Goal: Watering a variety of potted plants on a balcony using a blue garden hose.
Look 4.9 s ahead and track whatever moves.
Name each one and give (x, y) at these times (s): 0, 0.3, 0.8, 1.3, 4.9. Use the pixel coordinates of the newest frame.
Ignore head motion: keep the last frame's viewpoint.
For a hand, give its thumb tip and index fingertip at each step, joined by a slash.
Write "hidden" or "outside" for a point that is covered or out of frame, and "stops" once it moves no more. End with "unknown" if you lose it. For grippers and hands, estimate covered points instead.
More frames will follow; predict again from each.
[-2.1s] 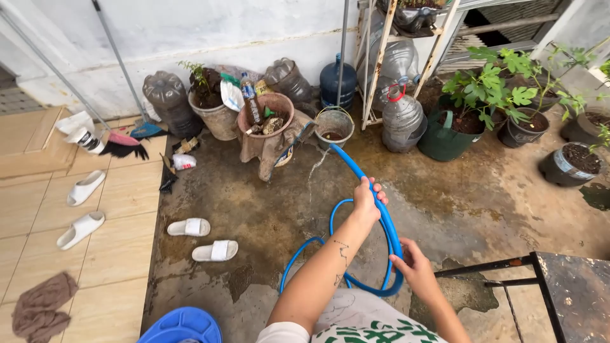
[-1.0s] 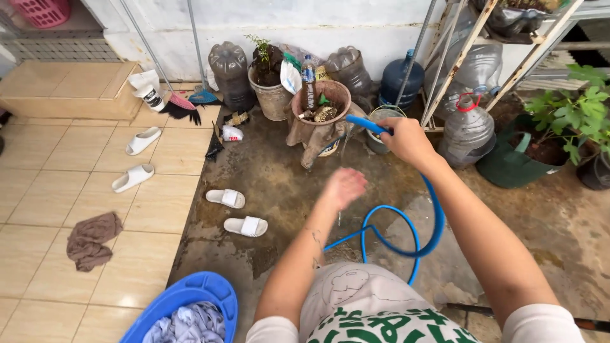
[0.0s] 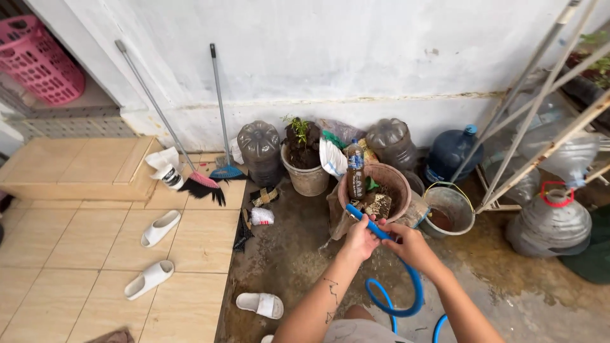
blue garden hose: (417, 286) (406, 249) (401, 224) (378, 216) (382, 221)
left hand: (365, 215)/(373, 217) (404, 207)/(409, 216) (399, 186)/(404, 195) (377, 172)/(379, 178) unknown
right hand: (381, 242)/(380, 230) (380, 171)/(376, 180) (366, 156)/(362, 157) (367, 157)/(364, 152) (373, 166)/(374, 168)

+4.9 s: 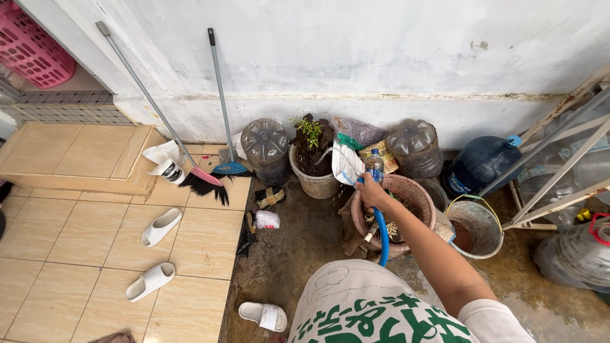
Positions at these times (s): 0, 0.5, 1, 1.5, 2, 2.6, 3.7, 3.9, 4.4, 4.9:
blue garden hose: (385, 243) (382, 242) (374, 239) (361, 226) (332, 225) (324, 234) (313, 215) (345, 245) (484, 242) outside
right hand: (358, 183)/(359, 182) (357, 182)/(359, 180) (346, 179)/(348, 176) (338, 160)/(339, 159) (337, 143)/(338, 142) (335, 149)/(333, 152) (364, 148)/(362, 154) (394, 167)/(389, 169) outside outside

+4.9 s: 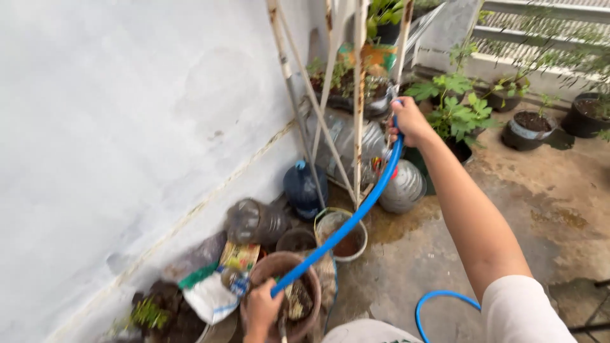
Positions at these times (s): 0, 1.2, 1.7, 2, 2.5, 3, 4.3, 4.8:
blue garden hose: (355, 221) (410, 131) (424, 81) (431, 72) (452, 55) (451, 57) (453, 61) (457, 62)
right hand: (395, 104)/(392, 106) (403, 36)/(399, 36) (382, 18)/(380, 20) (388, 10)/(384, 15) outside outside (409, 0)/(403, 7) (411, 4)/(406, 11)

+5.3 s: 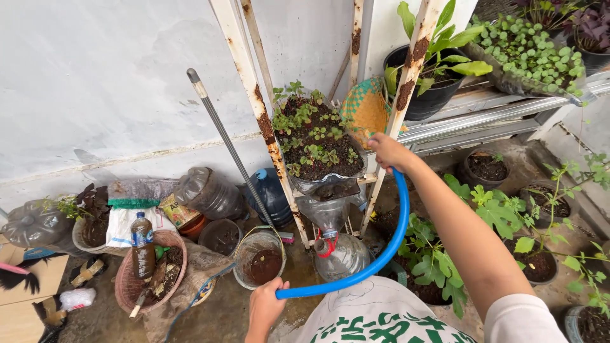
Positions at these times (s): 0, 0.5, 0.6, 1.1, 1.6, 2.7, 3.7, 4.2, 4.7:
blue garden hose: (386, 257) (390, 272) (398, 270) (386, 271) (369, 252) (342, 235) (432, 205) (429, 192) (481, 200)
left hand: (287, 285)/(278, 296) (294, 285)/(284, 295) (297, 283)/(287, 294) (293, 283)/(283, 294) (284, 281)/(274, 292) (272, 284)/(262, 296) unknown
right hand: (370, 143)/(368, 147) (367, 159)/(364, 161) (380, 160)/(379, 164) (349, 145)/(345, 147) (352, 115)/(350, 116) (325, 104)/(324, 106) (480, 80)/(476, 79) (478, 71)/(473, 71) (516, 63)/(509, 69)

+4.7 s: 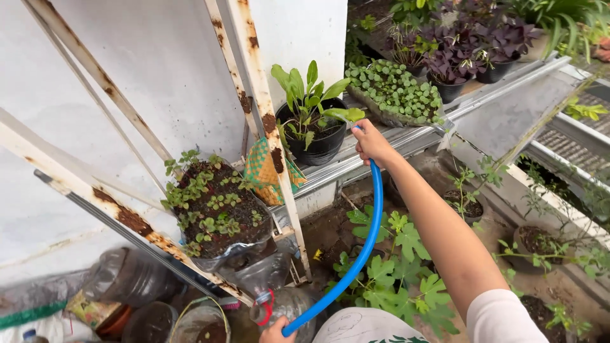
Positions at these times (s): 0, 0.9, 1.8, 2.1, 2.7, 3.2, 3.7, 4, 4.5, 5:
blue garden hose: (363, 257) (391, 260) (381, 266) (383, 265) (381, 264) (372, 272) (377, 276) (385, 274) (390, 271) (381, 277)
left hand: (298, 321)/(286, 333) (326, 338)/outside (313, 342)/outside (313, 342)/outside outside outside outside outside (312, 339)/outside outside
right hand: (353, 128)/(352, 132) (372, 133)/(368, 137) (366, 140)/(362, 144) (373, 138)/(371, 143) (375, 140)/(373, 145) (351, 148)/(348, 152) (360, 150)/(358, 156) (378, 150)/(376, 154) (384, 149)/(383, 155) (365, 154)/(362, 158)

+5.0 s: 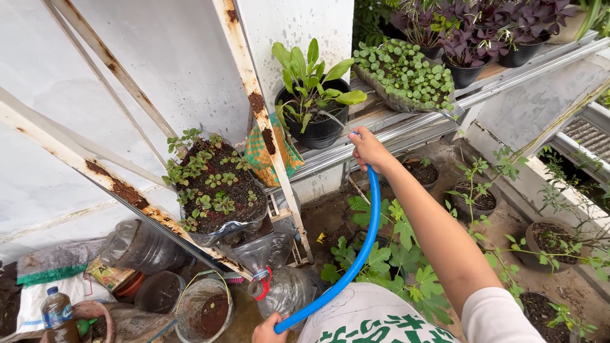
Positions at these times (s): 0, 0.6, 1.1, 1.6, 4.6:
blue garden hose: (362, 257) (345, 251) (348, 249) (357, 248) (517, 208)
left hand: (290, 317)/(277, 329) (282, 316)/(269, 330) (283, 317)/(275, 324) (284, 315)/(277, 320) (410, 262)/(401, 267)
right hand: (351, 134)/(349, 138) (335, 123)/(335, 129) (349, 117)/(348, 123) (366, 120)/(366, 126) (535, 93)/(528, 98)

